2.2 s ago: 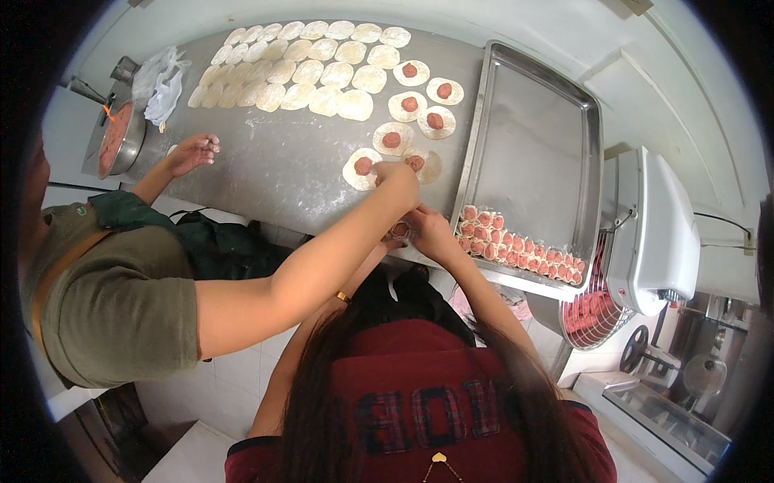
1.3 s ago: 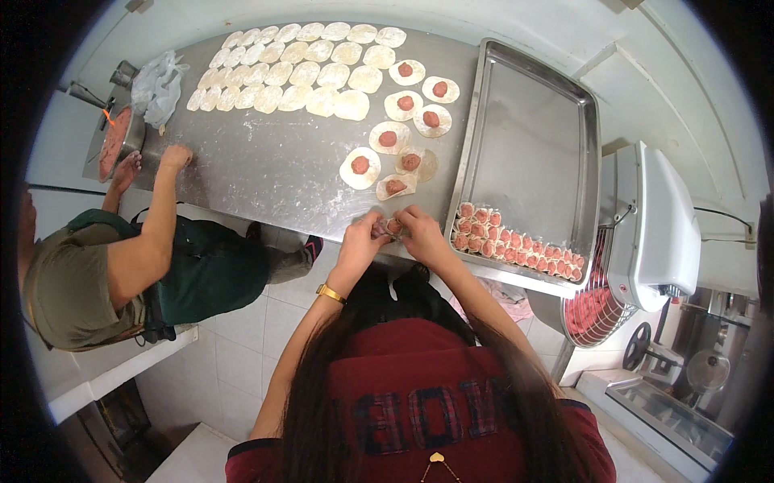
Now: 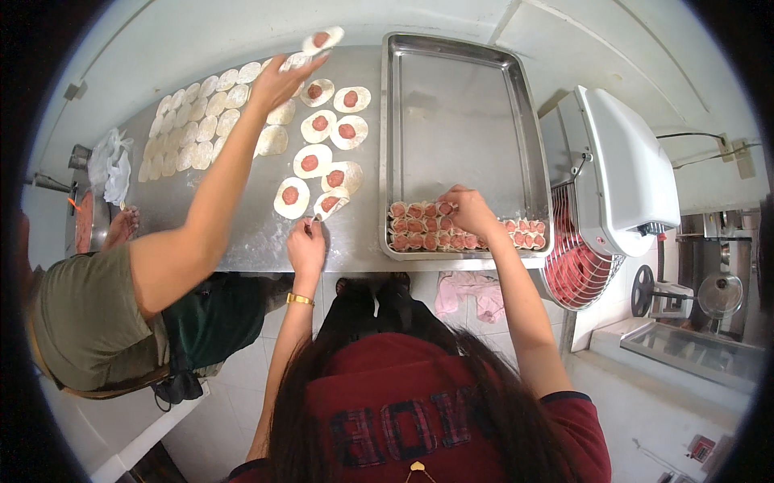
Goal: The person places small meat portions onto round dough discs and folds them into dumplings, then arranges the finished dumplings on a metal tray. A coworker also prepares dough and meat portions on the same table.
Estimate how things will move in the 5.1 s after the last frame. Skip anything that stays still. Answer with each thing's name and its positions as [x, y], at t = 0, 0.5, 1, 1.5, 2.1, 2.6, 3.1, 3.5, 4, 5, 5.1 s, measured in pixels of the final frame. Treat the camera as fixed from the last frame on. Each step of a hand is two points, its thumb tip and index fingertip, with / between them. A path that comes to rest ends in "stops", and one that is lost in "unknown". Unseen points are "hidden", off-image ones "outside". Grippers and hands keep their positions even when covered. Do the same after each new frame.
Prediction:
dough disc with meat filling: [330, 203] [330, 204] [314, 226] [321, 237] [319, 237] [316, 230] [331, 241] stops
left hand: [316, 222]/[312, 225] [319, 222]/[315, 223] [295, 226]/[301, 219] [303, 236]/[310, 227] [310, 242]/[313, 234] [306, 245]/[300, 232] [331, 252]/[322, 248] [341, 252]/[330, 239] [342, 252]/[332, 244] [334, 248]/[331, 233] [334, 248]/[331, 233]
right hand: [450, 215]/[440, 202] [453, 209]/[439, 202] [428, 195]/[415, 180] [337, 235]/[328, 223] [334, 235]/[332, 227] [339, 230]/[340, 221] [348, 244]/[337, 230] [351, 240]/[340, 234] [348, 241]/[338, 236] [352, 241]/[339, 231] [349, 238]/[337, 229]

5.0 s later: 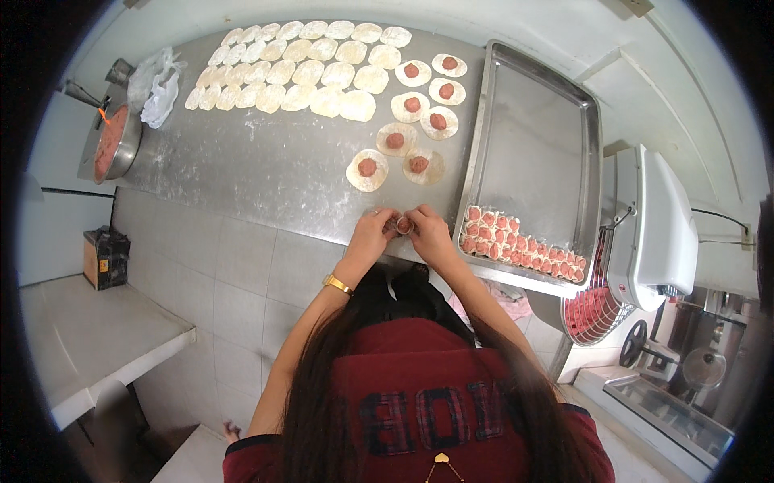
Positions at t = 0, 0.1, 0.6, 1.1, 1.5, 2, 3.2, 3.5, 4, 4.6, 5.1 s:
dough disc with meat filling: [403, 223] [402, 223] [400, 222] [533, 213] [525, 222] [524, 228] stops
dough disc with meat filling: [366, 169] [366, 169] [366, 169] [364, 168] [363, 169] [362, 170] [363, 169] [363, 174] [382, 212] [393, 218] [392, 214]
left hand: [394, 231]/[396, 216] [394, 231]/[396, 216] [372, 219]/[368, 203] [349, 186]/[338, 180] [347, 188]/[338, 188] [346, 190]/[336, 189] [346, 184]/[334, 179] [345, 187]/[340, 186] [359, 215]/[361, 207] [376, 221]/[380, 212] [383, 225]/[377, 218]
right hand: [415, 229]/[405, 216] [413, 226]/[405, 214] [403, 230]/[395, 219] [529, 217]/[528, 200] [519, 226]/[515, 211] [520, 231]/[511, 222] [521, 221]/[516, 208] [470, 203]/[460, 189] [397, 206]/[392, 204] [404, 215]/[403, 203] [407, 224]/[405, 213]

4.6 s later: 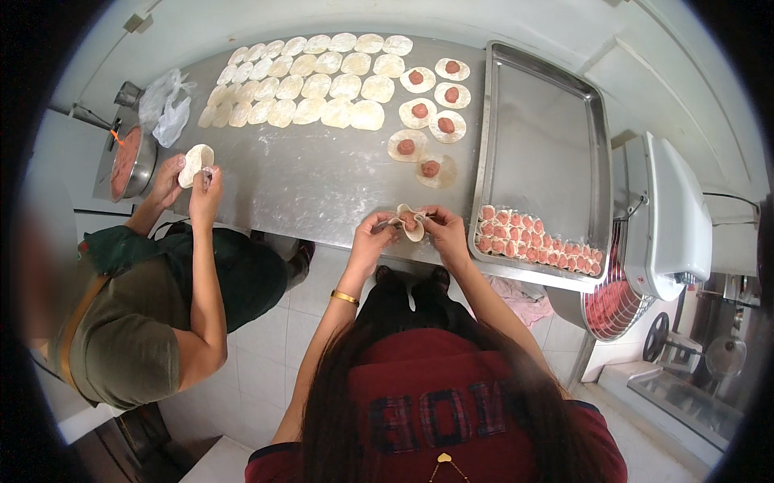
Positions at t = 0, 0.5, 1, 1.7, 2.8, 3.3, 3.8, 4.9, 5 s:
dough disc with meat filling: [409, 222] [407, 218] [412, 236] [412, 236] [422, 233] [420, 233] [416, 229] [547, 217] [541, 214]
left hand: [393, 227]/[396, 218] [400, 230]/[394, 223] [400, 246]/[398, 228] [405, 247]/[403, 231] [414, 245]/[409, 232] [414, 240]/[411, 228] [412, 240]/[410, 226] [408, 184]/[397, 182] [412, 181]/[401, 178]
right hand: [420, 220]/[418, 208] [423, 227]/[420, 217] [425, 240]/[420, 226] [429, 236]/[419, 222] [432, 235]/[424, 223] [434, 235]/[425, 223] [431, 234]/[421, 225] [546, 221]/[543, 209] [542, 218]/[538, 208]

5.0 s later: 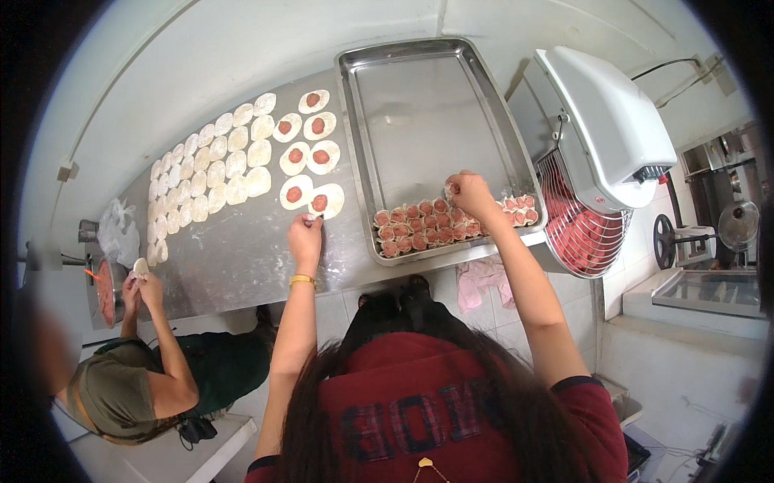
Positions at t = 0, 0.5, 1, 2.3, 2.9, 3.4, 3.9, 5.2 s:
dough disc with meat filling: [324, 202] [324, 202] [322, 203] [320, 226] [314, 252] [318, 253] [309, 247] [326, 267]
left hand: [320, 218]/[311, 220] [318, 220]/[310, 221] [313, 220]/[304, 220] [311, 236]/[305, 231] [311, 263]/[307, 250] [317, 261]/[317, 249] [308, 262]/[303, 253] [339, 271]/[328, 266]
right hand: [456, 192]/[449, 185] [458, 208]/[447, 200] [449, 205]/[443, 199] [435, 185]/[421, 171] [340, 245]/[340, 238] [335, 252]/[330, 245] [332, 252]/[328, 239] [346, 262]/[335, 255]

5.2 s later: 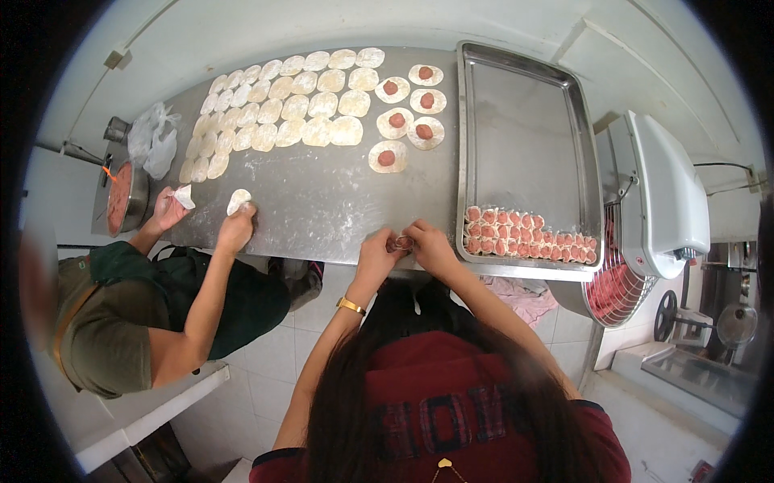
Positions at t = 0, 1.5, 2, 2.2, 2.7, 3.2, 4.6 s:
dough disc with meat filling: [400, 243] [407, 238] [406, 234] [409, 232] [523, 207] [543, 219] [549, 225]
left hand: [404, 249]/[394, 241] [401, 248]/[398, 232] [399, 241]/[398, 229] [392, 240]/[391, 228] [364, 179]/[354, 177] [363, 175]/[354, 176] [363, 167]/[348, 171]
right hand: [416, 243]/[407, 233] [418, 240]/[413, 231] [416, 238]/[409, 224] [415, 236]/[408, 223] [514, 216]/[518, 198] [541, 227]/[533, 215] [538, 224]/[526, 206]

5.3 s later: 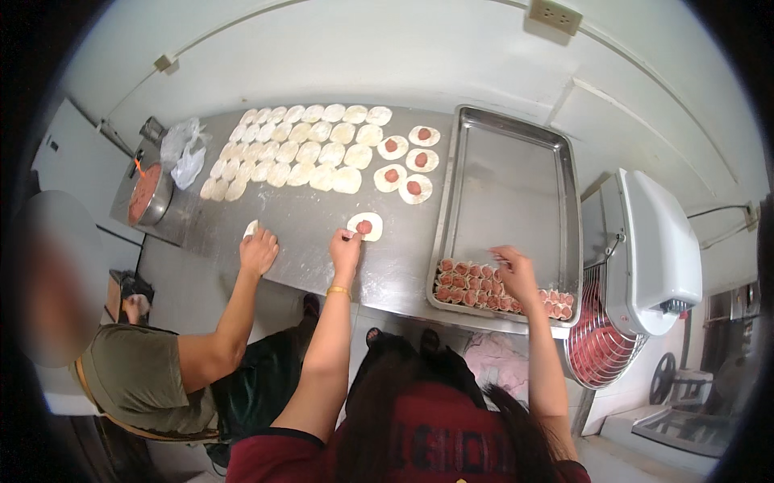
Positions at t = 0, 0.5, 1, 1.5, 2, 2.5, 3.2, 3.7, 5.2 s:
dough disc with meat filling: [364, 227] [344, 273] [352, 273] [359, 264] [373, 279] [377, 285] [378, 282] [374, 285] [509, 288]
left hand: [357, 236]/[352, 237] [337, 281]/[329, 271] [344, 282]/[346, 269] [354, 276]/[351, 269] [371, 292]/[368, 287] [382, 295]/[376, 283] [379, 293]/[374, 281] [380, 296]/[376, 286] [381, 190]/[371, 187]
right hand: [501, 267]/[489, 249] [368, 271]/[367, 262] [368, 277]/[365, 264] [370, 277]/[370, 264] [387, 288]/[383, 273] [394, 289]/[387, 280] [395, 288]/[389, 278] [391, 291]/[384, 280] [507, 300]/[513, 279]

